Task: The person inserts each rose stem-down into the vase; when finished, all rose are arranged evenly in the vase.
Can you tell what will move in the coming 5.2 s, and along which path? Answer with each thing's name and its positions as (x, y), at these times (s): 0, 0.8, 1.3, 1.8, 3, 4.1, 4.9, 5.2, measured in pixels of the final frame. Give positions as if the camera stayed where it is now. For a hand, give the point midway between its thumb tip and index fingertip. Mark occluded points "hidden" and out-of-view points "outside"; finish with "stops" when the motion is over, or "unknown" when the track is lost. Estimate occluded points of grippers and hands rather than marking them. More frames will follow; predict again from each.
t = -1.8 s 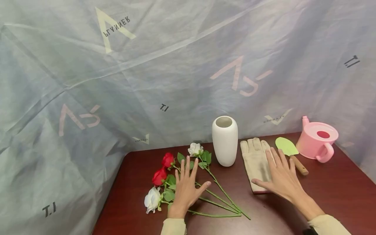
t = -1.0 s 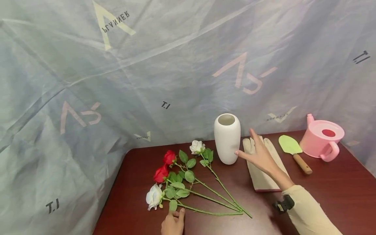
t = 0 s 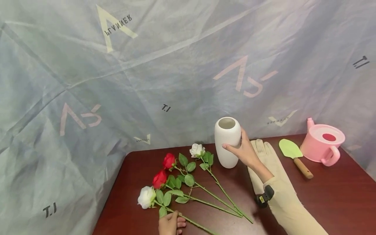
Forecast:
large white rose: (147, 197) (132, 194) (131, 192) (128, 191) (122, 184) (129, 150) (136, 130) (141, 121)
left hand: (182, 215) (166, 206) (162, 195) (160, 191) (157, 161) (170, 132) (181, 120) (187, 117)

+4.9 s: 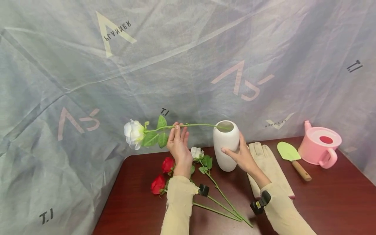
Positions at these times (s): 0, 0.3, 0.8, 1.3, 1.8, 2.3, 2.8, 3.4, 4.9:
large white rose: (135, 133) (139, 124) (152, 113) (160, 109) (169, 103) (183, 102) (210, 109) stops
red rose: (158, 185) (158, 185) (158, 185) (158, 185) (158, 185) (158, 185) (158, 185) (158, 185) (147, 183)
left hand: (180, 123) (185, 120) (197, 118) (203, 119) (208, 119) (214, 124) (198, 160) (195, 204) (179, 194)

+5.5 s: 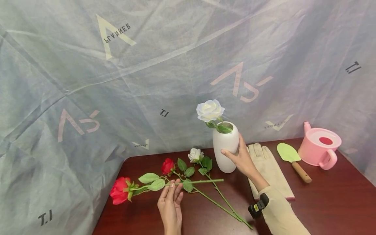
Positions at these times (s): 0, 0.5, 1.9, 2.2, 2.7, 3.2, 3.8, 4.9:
red rose: (121, 191) (112, 170) (115, 131) (119, 127) (130, 125) (141, 124) (144, 116) (175, 102)
left hand: (176, 182) (171, 154) (181, 127) (185, 126) (193, 126) (201, 127) (205, 125) (218, 126)

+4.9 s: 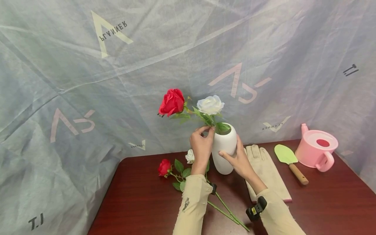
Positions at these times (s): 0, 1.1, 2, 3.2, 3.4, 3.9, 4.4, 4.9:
red rose: (172, 102) (188, 104) stops
red rose: (164, 168) (164, 168) (164, 168) (150, 172) (147, 174) (134, 176) (117, 179) (109, 179)
left hand: (216, 127) (185, 180) (202, 195) (184, 188) (179, 182) (170, 172) (165, 169) (164, 163)

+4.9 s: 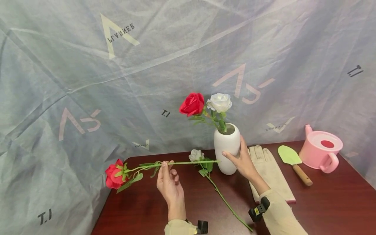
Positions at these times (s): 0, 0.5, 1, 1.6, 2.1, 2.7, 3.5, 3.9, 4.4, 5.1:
red rose: (116, 175) (121, 177) (121, 173) (116, 156) (117, 143) (133, 119) (162, 111) (170, 107) (219, 112) (219, 112)
left hand: (168, 161) (170, 155) (171, 149) (178, 140) (185, 133) (202, 127) (216, 128) (217, 127) (210, 149) (213, 183)

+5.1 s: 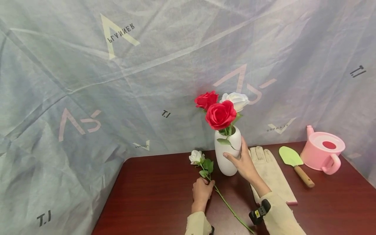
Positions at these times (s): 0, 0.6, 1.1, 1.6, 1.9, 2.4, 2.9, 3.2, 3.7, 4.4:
small white rose: (196, 157) (194, 159) (175, 171) (165, 173) (143, 169) (123, 144) (123, 124) (128, 122) (129, 118) (163, 112)
left hand: (214, 184) (212, 184) (206, 180) (199, 178) (185, 169) (173, 141) (176, 121) (179, 119) (181, 120) (205, 121)

